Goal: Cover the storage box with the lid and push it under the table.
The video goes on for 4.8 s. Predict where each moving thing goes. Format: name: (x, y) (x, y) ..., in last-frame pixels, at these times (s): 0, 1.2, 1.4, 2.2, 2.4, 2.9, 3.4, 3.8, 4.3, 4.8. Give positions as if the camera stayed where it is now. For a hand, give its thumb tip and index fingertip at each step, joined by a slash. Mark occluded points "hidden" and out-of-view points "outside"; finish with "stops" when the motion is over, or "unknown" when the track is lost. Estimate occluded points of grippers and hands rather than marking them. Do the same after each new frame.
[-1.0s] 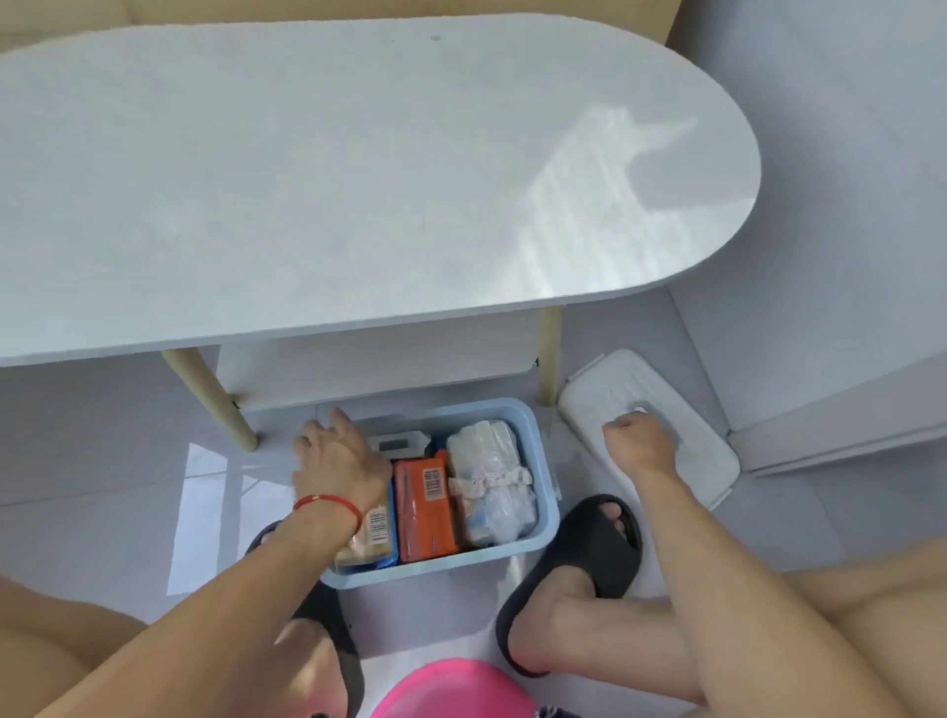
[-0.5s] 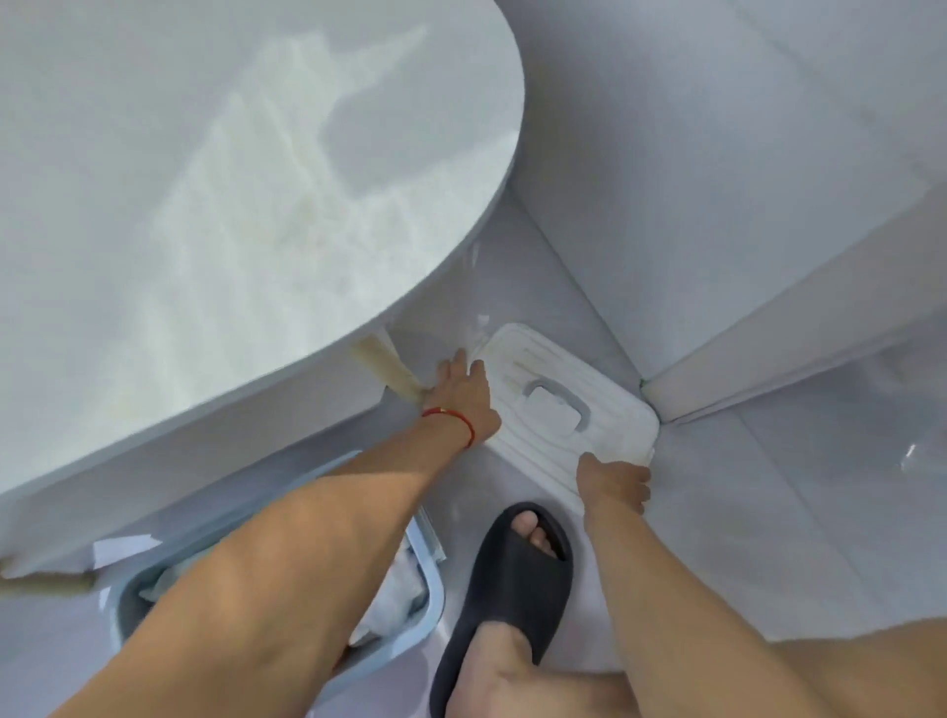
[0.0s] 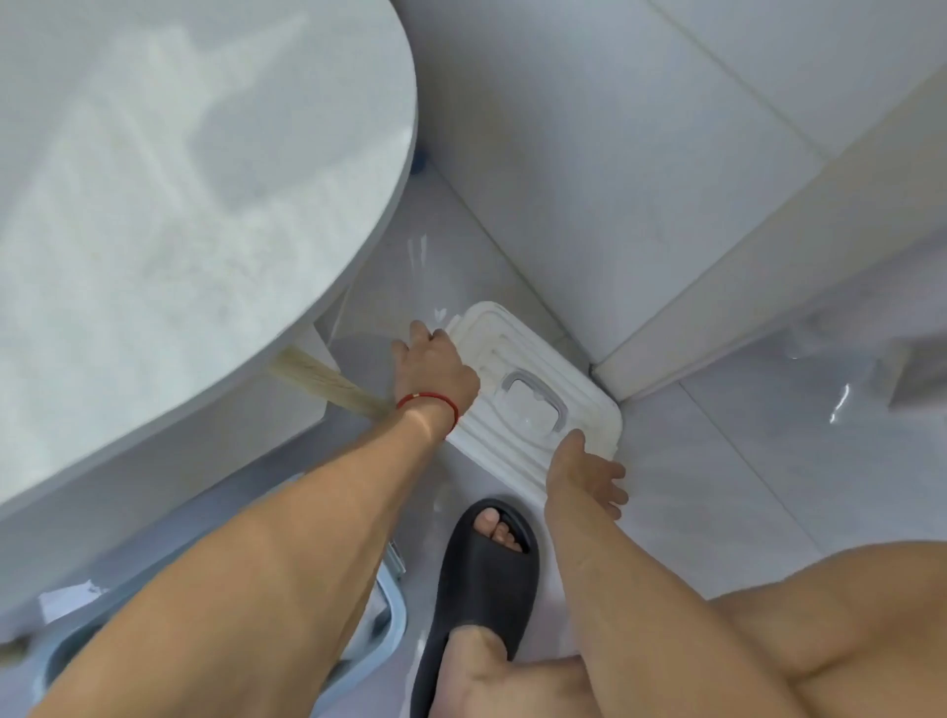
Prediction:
white plastic lid with grey handle: (527, 406) (221, 644) (233, 640) (217, 642) (217, 645) (244, 630) (238, 636) (234, 638) (224, 626) (195, 597)
light blue storage box: (237, 622) (237, 622) (237, 622) (237, 622) (237, 622) (237, 622) (237, 622) (237, 622) (240, 634) (211, 606)
left hand: (456, 370)/(441, 355) outside outside/(23, 663) (342, 685)/(319, 567) (338, 687)/(299, 557) (130, 699)/(33, 695) (122, 699)/outside (112, 705)/outside (69, 714)/(83, 709) (34, 672)/(21, 661)
right hand: (576, 440)/(603, 472) (343, 537)/(372, 537) (352, 545)/(384, 494) (364, 535)/(386, 527) (364, 546)/(386, 504) outside/(130, 620) outside/(128, 622) (153, 687)/(151, 593) (340, 567)/(355, 501) (318, 536)/(326, 460)

